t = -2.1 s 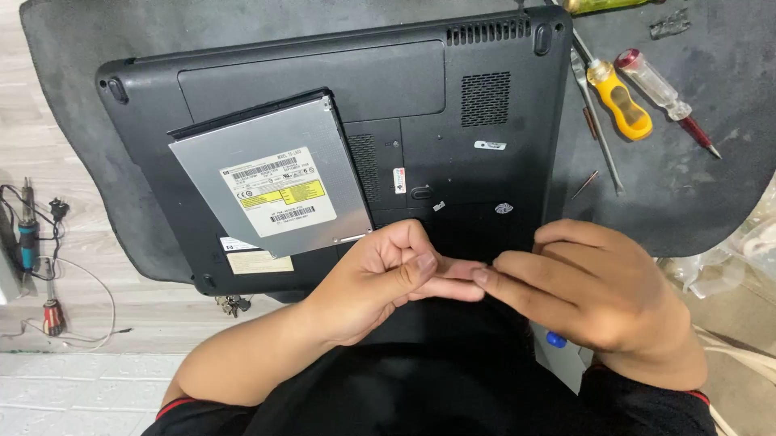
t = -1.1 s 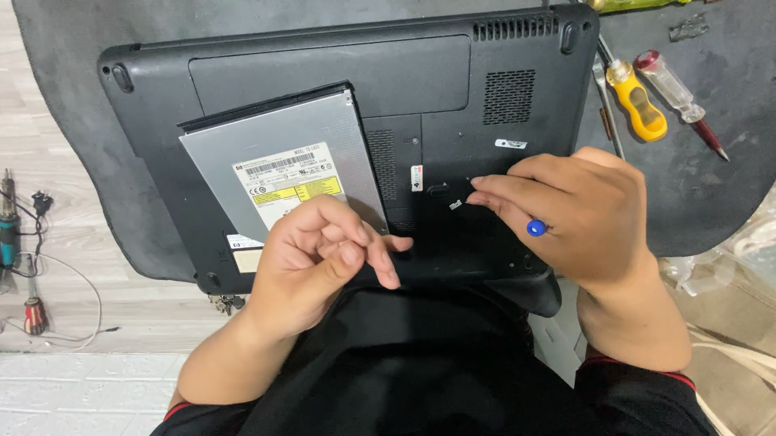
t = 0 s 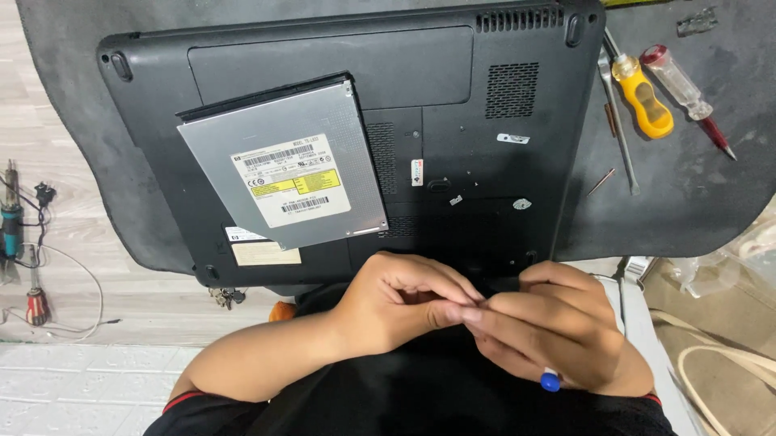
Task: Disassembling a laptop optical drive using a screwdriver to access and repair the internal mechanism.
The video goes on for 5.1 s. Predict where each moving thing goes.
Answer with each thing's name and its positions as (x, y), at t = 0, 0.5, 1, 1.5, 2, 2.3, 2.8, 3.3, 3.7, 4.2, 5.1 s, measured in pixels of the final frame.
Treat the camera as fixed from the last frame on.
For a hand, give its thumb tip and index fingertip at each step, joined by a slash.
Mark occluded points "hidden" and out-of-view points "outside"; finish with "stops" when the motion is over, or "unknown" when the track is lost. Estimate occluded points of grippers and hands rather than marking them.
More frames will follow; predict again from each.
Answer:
precision screwdriver with blue cap: (541, 363) (536, 363) (531, 344) (533, 351) (521, 358) (523, 356) (534, 351) (584, 294) (545, 332) (534, 336) (505, 323)
left hand: (467, 315)/(472, 305) (468, 308)/(475, 303) (459, 282)/(480, 281) (451, 312)/(462, 300) (448, 324)/(450, 315) (449, 324)/(450, 315) (454, 321)/(454, 311) (445, 294)/(452, 295) (448, 292)/(460, 291) (449, 295)/(461, 292) (434, 295)/(444, 290)
right hand: (477, 325)/(465, 313) (478, 327)/(472, 306) (481, 290)/(476, 283) (468, 317)/(460, 306) (456, 323)/(455, 311) (457, 316)/(455, 310) (464, 323)/(455, 309) (688, 342)/(592, 324) (611, 393)/(585, 352) (586, 401)/(565, 357) (575, 345)/(538, 340)

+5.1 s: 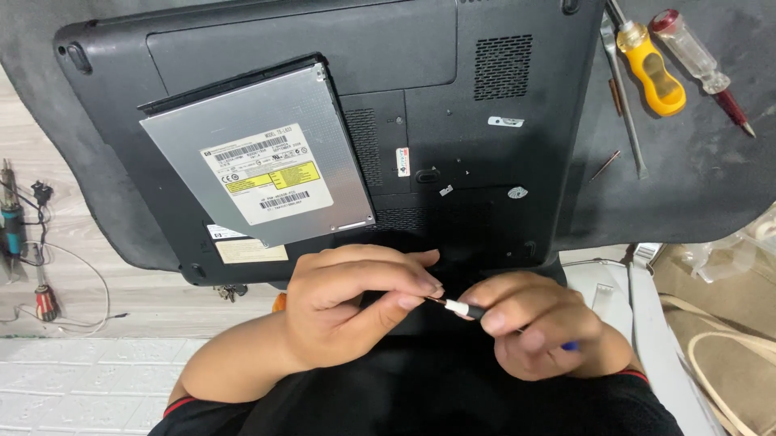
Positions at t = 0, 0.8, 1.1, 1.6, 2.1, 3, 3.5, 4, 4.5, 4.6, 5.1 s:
precision screwdriver with blue cap: (497, 320) (506, 299) (524, 263) (458, 235) (426, 248) (419, 258) (350, 265) (346, 260) (342, 254) (345, 256) (358, 266)
tiny silver screw: (427, 297) (432, 307) (444, 263) (378, 230) (361, 228) (363, 225) hidden hidden hidden hidden hidden
left hand: (415, 296)/(427, 289) (386, 312)/(368, 276) (349, 270)/(345, 151) (344, 254)/(340, 148) (345, 243)/(337, 146) (351, 224)/(334, 146) (316, 248)/(326, 145) (317, 251)/(327, 148) (360, 216)/(333, 151) (343, 218)/(333, 150) (341, 302)/(341, 233)
right hand: (571, 343)/(532, 338) (564, 305)/(550, 293) (578, 274)/(578, 249) (483, 242)/(494, 215) (434, 262)/(445, 238) (420, 281)/(430, 262) (357, 316)/(330, 292) (328, 296)/(305, 273) (346, 290)/(337, 267) (348, 284)/(318, 274) (336, 273)/(415, 282)

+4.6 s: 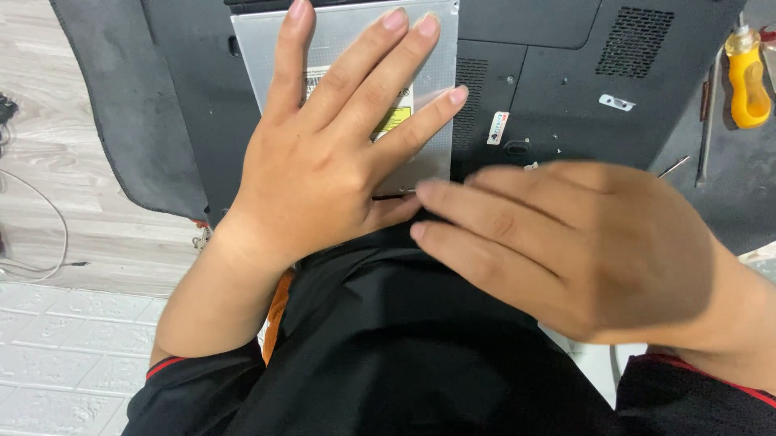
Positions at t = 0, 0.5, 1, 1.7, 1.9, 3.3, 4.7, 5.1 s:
silver optical drive: (349, 94) (351, 87) (354, 88) (357, 85) (359, 86) (359, 80) (361, 88) (363, 91)
precision screwdriver with blue cap: (464, 209) (470, 223) (467, 219) (477, 238) (479, 242) hidden hidden hidden
left hand: (451, 170)/(465, 88) (466, 258)/(459, 184) (435, 188)/(465, 193) (446, 191)/(479, 195) (476, 202)/(469, 202) (458, 186)/(423, 214) (475, 226)/(472, 206) (481, 225)/(510, 188)
right hand: (475, 239)/(427, 226) (446, 228)/(533, 248) (489, 234)/(454, 223) (491, 256)/(467, 239) (458, 259)/(511, 221) (455, 250)/(495, 200) (461, 277)/(541, 264) (534, 225)/(540, 250)

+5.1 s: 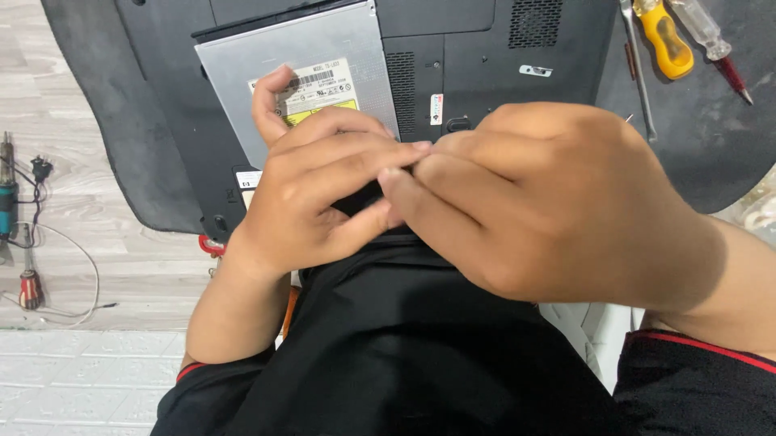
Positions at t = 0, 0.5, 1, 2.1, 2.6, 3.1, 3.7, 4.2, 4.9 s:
left hand: (405, 185)/(425, 152) (397, 169)/(414, 164) (387, 171)/(417, 160) (404, 179)/(406, 158) (393, 168)/(402, 176) (363, 160)/(412, 176) (382, 167)/(405, 153) (363, 159)/(398, 187) (361, 155)/(412, 170)
right hand: (419, 164)/(438, 190) (398, 186)/(410, 176) (416, 174)/(424, 181) (403, 148)/(471, 200) (395, 179)/(418, 174) (410, 181)/(406, 192) (396, 176)/(391, 181) (412, 141)/(423, 178) (410, 173)/(398, 185)

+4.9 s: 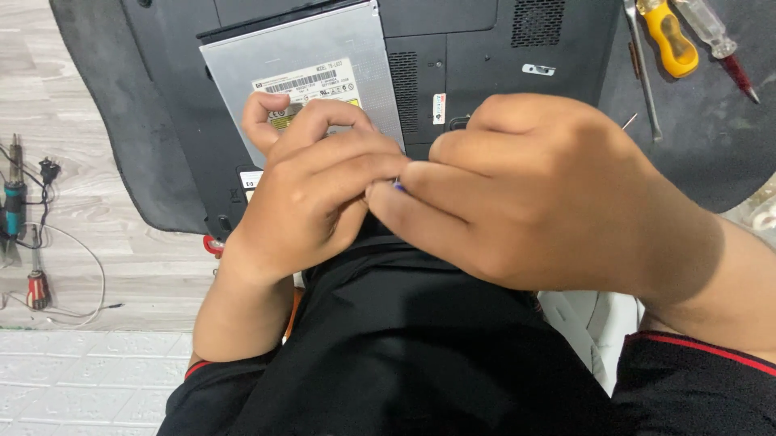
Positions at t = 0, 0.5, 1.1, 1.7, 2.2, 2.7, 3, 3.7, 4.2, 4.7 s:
silver optical drive: (302, 92) (302, 91) (301, 92) (306, 95) (303, 100) (304, 102) (304, 102) (294, 106) stops
precision screwdriver with blue cap: (398, 185) (409, 199) hidden hidden hidden hidden (415, 161) hidden hidden (365, 208)
left hand: (361, 155)/(411, 169) (393, 161)/(404, 176) (377, 145)/(388, 174) (409, 206)/(402, 109) (401, 183)/(391, 109) (386, 163)/(391, 112) (401, 192)/(388, 109) (350, 172)/(361, 198) (386, 212)/(373, 181) (381, 199)/(377, 187)
right hand: (408, 171)/(396, 183) (363, 277)/(456, 172) (366, 259)/(447, 166) (365, 223)/(484, 191) (390, 187)/(404, 199) (369, 177)/(372, 182) (403, 144)/(430, 181) (371, 191)/(356, 199) (382, 183)/(443, 233) (377, 175)/(415, 224)

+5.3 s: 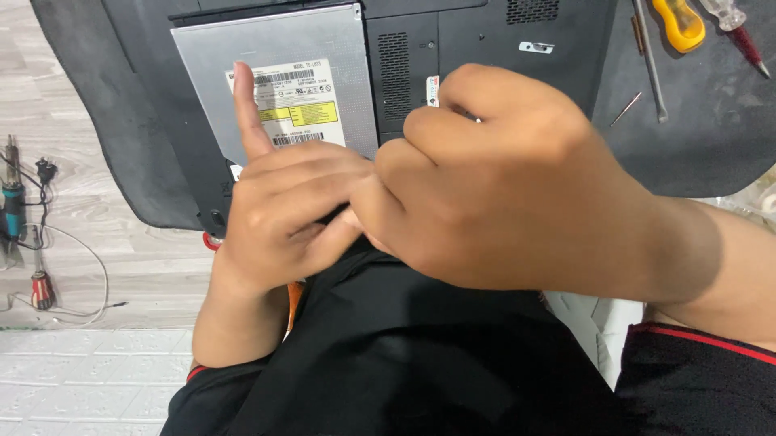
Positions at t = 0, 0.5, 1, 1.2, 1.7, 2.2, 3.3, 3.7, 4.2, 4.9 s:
silver optical drive: (278, 90) (279, 87) (281, 90) (281, 90) (279, 95) (286, 59) (291, 53) (290, 55) (297, 52) (294, 47)
precision screwdriver with blue cap: hidden hidden hidden hidden hidden hidden hidden hidden (496, 145) (522, 53)
left hand: (369, 183)/(378, 192) (364, 182)/(361, 195) (375, 184)/(377, 181) (403, 195)/(381, 180) (354, 175)/(345, 135) (395, 168)/(378, 130) (391, 161)/(393, 130) (382, 199)/(396, 145) (374, 152)/(339, 40) (413, 132)/(393, 74)
right hand: (406, 154)/(451, 222) (387, 167)/(426, 225) (385, 162)/(434, 225) (397, 156)/(461, 216) (389, 138)/(439, 193) (320, 180)/(445, 141) (333, 180)/(475, 153) (332, 207)/(436, 158) (492, 109)/(572, 124) outside/(584, 37)

